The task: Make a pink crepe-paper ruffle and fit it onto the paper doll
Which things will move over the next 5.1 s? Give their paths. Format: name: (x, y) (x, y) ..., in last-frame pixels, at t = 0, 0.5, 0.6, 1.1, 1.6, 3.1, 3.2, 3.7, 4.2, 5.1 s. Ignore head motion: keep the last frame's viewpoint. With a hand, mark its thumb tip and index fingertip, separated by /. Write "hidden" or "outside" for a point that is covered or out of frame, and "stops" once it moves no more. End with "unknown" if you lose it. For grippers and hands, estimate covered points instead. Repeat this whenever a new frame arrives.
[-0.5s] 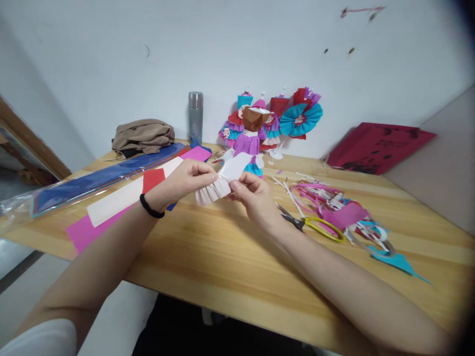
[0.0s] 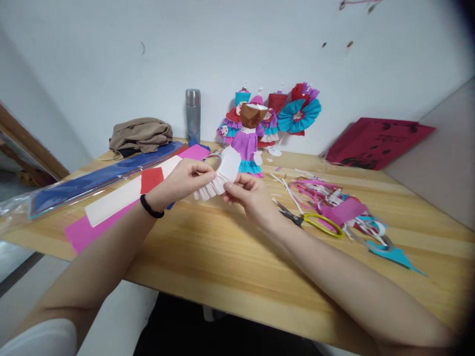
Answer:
pale pink crepe-paper ruffle: (220, 180) (222, 178) (223, 181) (229, 193) (225, 203) (218, 204) (219, 204) (221, 205) (223, 192) (217, 209)
thin white tape roll: (212, 163) (212, 162) (212, 164) (219, 176) (220, 182) (219, 180) (219, 180) (220, 182) (217, 174) (213, 191)
left hand: (218, 176)/(205, 187) (217, 176)/(206, 188) (219, 180)/(207, 190) (221, 191)/(212, 200) (220, 196)/(208, 203) (220, 195)/(206, 202) (221, 195)/(206, 202) (221, 198)/(210, 205) (218, 187)/(207, 197) (216, 204)/(203, 211)
right hand: (223, 183)/(228, 187) (231, 179)/(230, 192) (239, 172)/(232, 187) (253, 162)/(259, 152) (233, 192)/(241, 196) (229, 194)/(236, 195) (229, 195)/(237, 194) (223, 200)/(230, 194) (248, 156)/(237, 181) (229, 184)/(232, 184)

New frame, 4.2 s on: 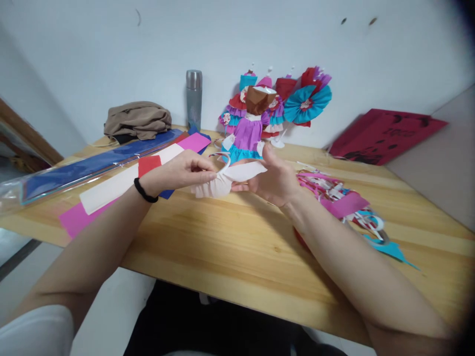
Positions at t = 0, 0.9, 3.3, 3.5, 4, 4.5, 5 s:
pale pink crepe-paper ruffle: (223, 182) (216, 199) (226, 180) (226, 176) (221, 180) (222, 182) (223, 183)
thin white tape roll: (217, 162) (213, 181) (217, 164) stops
red and yellow handled scissors: (303, 230) (303, 230) hidden (297, 206) (258, 192) (259, 199) (266, 198)
left hand: (218, 177)/(206, 186) (215, 194)/(201, 201) (217, 178)/(204, 189) (219, 175)/(207, 186) (217, 175)/(201, 184) (218, 177)/(201, 186) (218, 178)/(204, 188)
right hand: (252, 143)/(239, 170) (229, 174)/(232, 174) unknown

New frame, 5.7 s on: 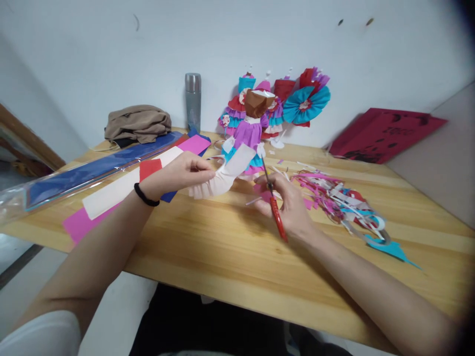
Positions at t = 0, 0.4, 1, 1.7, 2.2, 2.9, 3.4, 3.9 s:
pale pink crepe-paper ruffle: (221, 180) (224, 188) (223, 191) (224, 191) (224, 189) (221, 193) stops
thin white tape roll: (214, 164) (216, 169) (218, 172) stops
red and yellow handled scissors: (274, 201) (260, 208) stops
left hand: (217, 177)/(204, 188) (219, 182)/(208, 191) (221, 185)/(206, 193) (221, 186)/(207, 194) (220, 184)/(207, 193) (221, 186)/(207, 194) stops
right hand: (250, 200)/(255, 188) (237, 208)/(239, 191) (237, 210)/(244, 202) (239, 207)/(249, 204) (239, 207)/(249, 206) (239, 210)/(248, 207) stops

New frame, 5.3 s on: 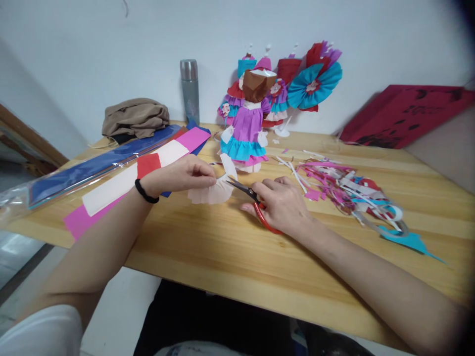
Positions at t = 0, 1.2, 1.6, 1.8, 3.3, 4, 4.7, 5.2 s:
pale pink crepe-paper ruffle: (216, 191) (218, 188) (222, 176) (223, 177) (231, 180) (235, 192) (235, 196) (239, 196)
thin white tape roll: (213, 171) (214, 169) (209, 160) (209, 161) (214, 160) (223, 169) (225, 173) (227, 172)
red and yellow handled scissors: (258, 202) (258, 201) (256, 199) (256, 199) (241, 227) stops
left hand: (217, 183)/(203, 191) (216, 182)/(203, 190) (216, 174)/(207, 180) (216, 174)/(209, 180) (227, 178)/(218, 184) (232, 186)/(218, 194) (231, 190)/(223, 196) (235, 188)/(222, 197)
right hand: (240, 204)/(252, 197) (239, 203)/(251, 197) (239, 202)/(250, 196) (239, 202)/(249, 198) (256, 188)/(259, 189) (251, 185)/(250, 192) (243, 187)/(249, 191) (245, 186)/(250, 187)

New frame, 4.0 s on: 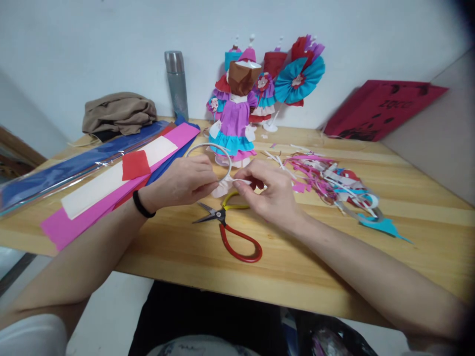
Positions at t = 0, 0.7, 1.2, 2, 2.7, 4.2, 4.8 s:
pale pink crepe-paper ruffle: (222, 188) (223, 192) (226, 191) (220, 179) (220, 177) (216, 175) (215, 162)
thin white tape roll: (209, 164) (212, 168) (213, 168) (205, 157) (204, 157) (206, 154) (193, 143)
magenta paper scrap: (298, 187) (298, 187) hidden hidden (314, 175) (308, 173) (308, 173)
left hand: (218, 182)/(205, 190) (218, 186)/(210, 192) (222, 184)/(210, 193) (214, 171)/(206, 180) (214, 171)/(205, 181) (211, 169)/(203, 180) (206, 161)/(204, 168)

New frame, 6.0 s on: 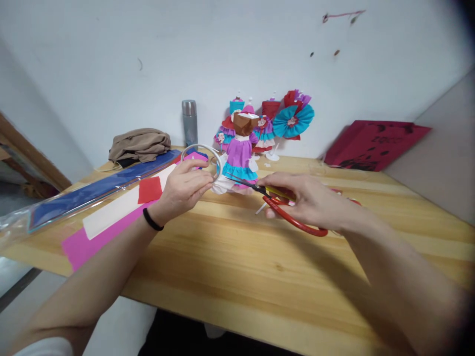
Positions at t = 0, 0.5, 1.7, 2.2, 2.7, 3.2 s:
pale pink crepe-paper ruffle: (222, 184) hidden (204, 191) (230, 228) (235, 234) (234, 239)
thin white tape roll: (201, 165) hidden (211, 174) (226, 206) (229, 209) (238, 212)
red and yellow handled scissors: (277, 200) (268, 195) hidden (242, 253) stops
right hand: (261, 208)/(258, 199) (252, 200)/(250, 183) unknown

